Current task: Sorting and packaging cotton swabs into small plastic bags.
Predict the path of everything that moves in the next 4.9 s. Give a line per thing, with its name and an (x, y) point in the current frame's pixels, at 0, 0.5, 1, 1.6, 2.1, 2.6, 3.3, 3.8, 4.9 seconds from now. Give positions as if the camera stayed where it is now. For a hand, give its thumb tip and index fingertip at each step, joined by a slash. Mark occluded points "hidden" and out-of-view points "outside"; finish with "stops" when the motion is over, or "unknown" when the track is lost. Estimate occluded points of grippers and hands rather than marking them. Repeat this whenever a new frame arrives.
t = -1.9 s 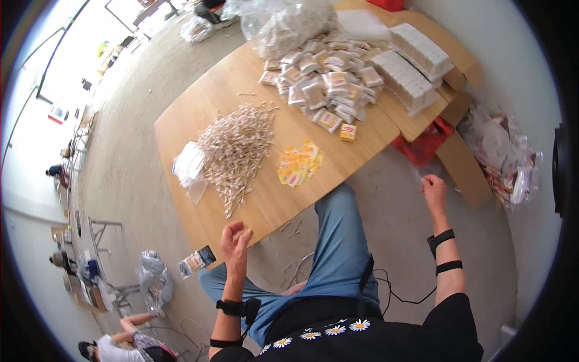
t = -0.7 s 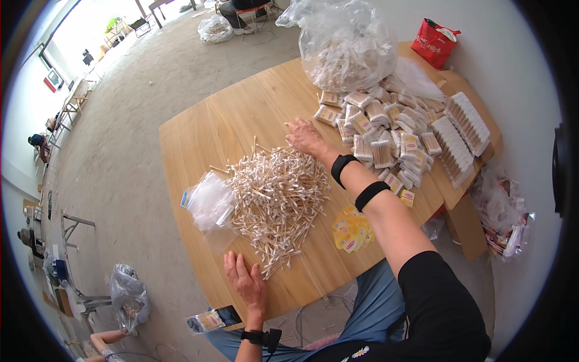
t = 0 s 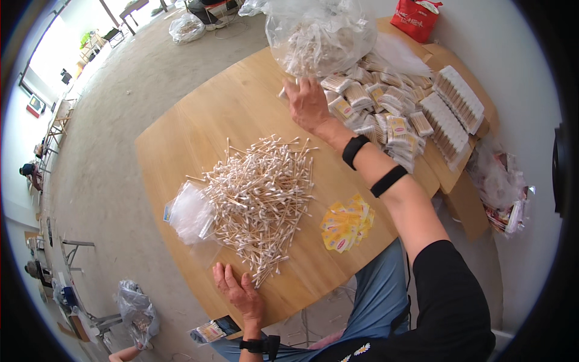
pile of loose cotton swabs: (261, 201) (261, 201) (261, 201) (261, 201) (261, 201) (261, 201) (261, 201) (270, 214) (272, 209)
right hand: (293, 98)/(286, 80) (306, 98)/(307, 88) (308, 95)/(306, 82) (325, 110)/(325, 97) (330, 122)/(330, 111) (277, 111)/(283, 97) (236, 146)/(237, 133) (243, 190)/(245, 181) (306, 74)/(321, 49)

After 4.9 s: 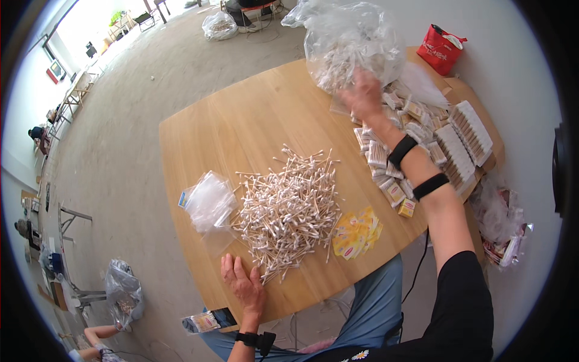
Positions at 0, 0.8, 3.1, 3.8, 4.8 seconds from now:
large clear plastic bag of cotton swabs: (353, 50) (337, 49) (286, 80) stops
left hand: (253, 270)/(239, 259) (253, 273)/(236, 262) (289, 277)/(282, 262) (277, 313)/(262, 292) (270, 119)/(221, 97)
right hand: (335, 91)/(352, 70) (343, 37)/(339, 32) (306, 267)/(299, 254) (345, 161)/(354, 154) (339, 49)/(349, 61)

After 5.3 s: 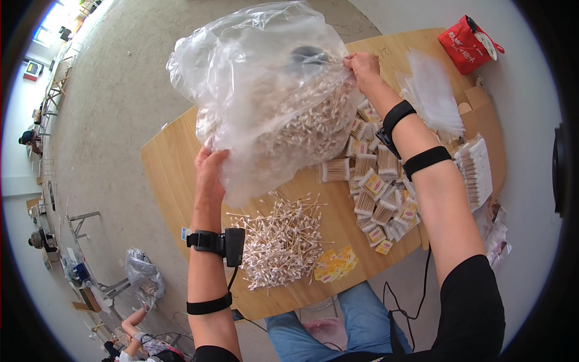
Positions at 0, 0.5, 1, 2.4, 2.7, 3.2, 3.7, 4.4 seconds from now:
large clear plastic bag of cotton swabs: (271, 101) (209, 90) (161, 174) (197, 166) (197, 186) (207, 184) (237, 161) (237, 166)
left hand: (223, 149)/(219, 136) (128, 162)/(115, 130) (154, 234)/(141, 217) (261, 184)/(254, 168) (210, 234)/(204, 226) (243, 234)/(222, 199) (183, 192)/(155, 165) (156, 145)/(161, 143)
right hand: (341, 57)/(343, 59) outside (212, 141)/(211, 136) (291, 153)/(298, 137) (258, 193)/(262, 159) (234, 229)/(238, 203) (341, 110)/(337, 100) (307, 172)/(303, 172)

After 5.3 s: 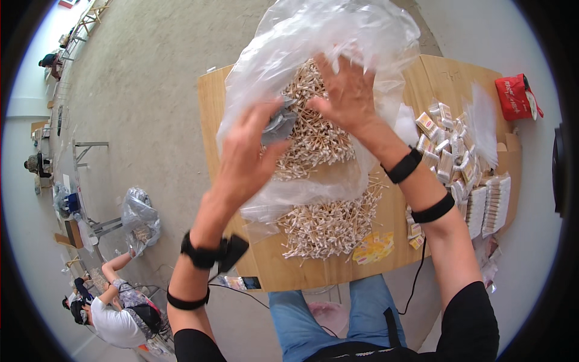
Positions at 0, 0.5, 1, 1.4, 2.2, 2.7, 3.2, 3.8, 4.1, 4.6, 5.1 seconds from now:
large clear plastic bag of cotton swabs: (312, 113) (300, 111) (307, 112) (311, 105) (288, 112) stops
left hand: (279, 138)/(275, 104) (233, 77)/(230, 73) (233, 89)/(230, 82) (222, 55)/(234, 50) (206, 84)/(192, 68) (267, 260)/(262, 242) (267, 351)/(264, 351) (257, 348)/(250, 337) (257, 349)/(251, 343) (262, 343)/(261, 339) (226, 298)/(228, 295)
right hand: (308, 102)/(309, 48) (354, 80)/(360, 77) (362, 100)/(368, 87) (335, 67)/(346, 18) (353, 78)/(357, 46) (351, 172)/(353, 157) (313, 292)/(316, 287) (331, 301)/(334, 298) (323, 333)/(325, 331) (303, 331)/(302, 331) (295, 308)/(296, 303)

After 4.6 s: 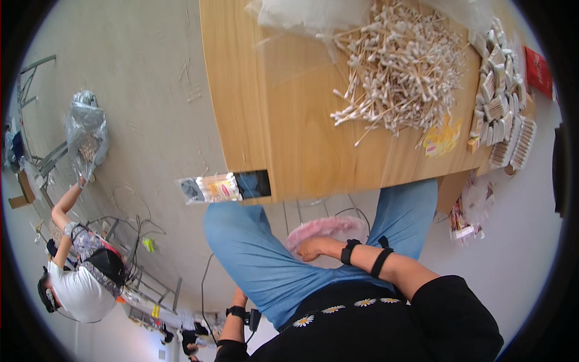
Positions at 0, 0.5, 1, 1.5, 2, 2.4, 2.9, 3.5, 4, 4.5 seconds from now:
crumpled gray plastic bag: hidden hidden hidden hidden hidden hidden hidden hidden outside (458, 43)
left hand: (251, 279)/(246, 271) (198, 218)/(200, 212) (206, 237)/(204, 236) (291, 215)/(291, 213) (314, 183)/(317, 174) (320, 165)/(326, 149) (326, 157)/(327, 144) (339, 164)/(335, 148) (344, 165)/(340, 150) (334, 165)/(328, 145)
right hand: (308, 260)/(304, 259) (306, 228)/(306, 219) outside outside (444, 299)/(455, 303) (410, 122)/(426, 108) (467, 92)/(475, 79) outside outside (435, 57)/(432, 51)

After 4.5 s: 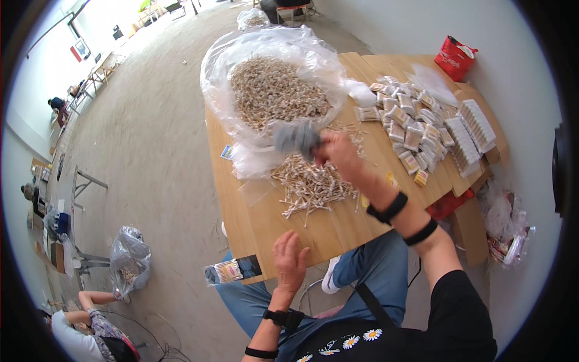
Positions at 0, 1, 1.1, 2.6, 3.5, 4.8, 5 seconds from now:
crumpled gray plastic bag: (297, 138) hidden hidden (457, 227) (435, 224) hidden hidden
left hand: (306, 250)/(296, 237) (304, 245)/(316, 236) (309, 245)/(318, 234) (301, 259)/(298, 256) (333, 237)/(330, 222) (265, 151)/(241, 133) (271, 151)/(247, 132)
right hand: (312, 152)/(306, 151) (312, 267)/(312, 251) (314, 265)/(313, 251) (451, 235)/(459, 228) (362, 202)/(360, 191) (297, 98)/(290, 87) (301, 93)/(295, 82)

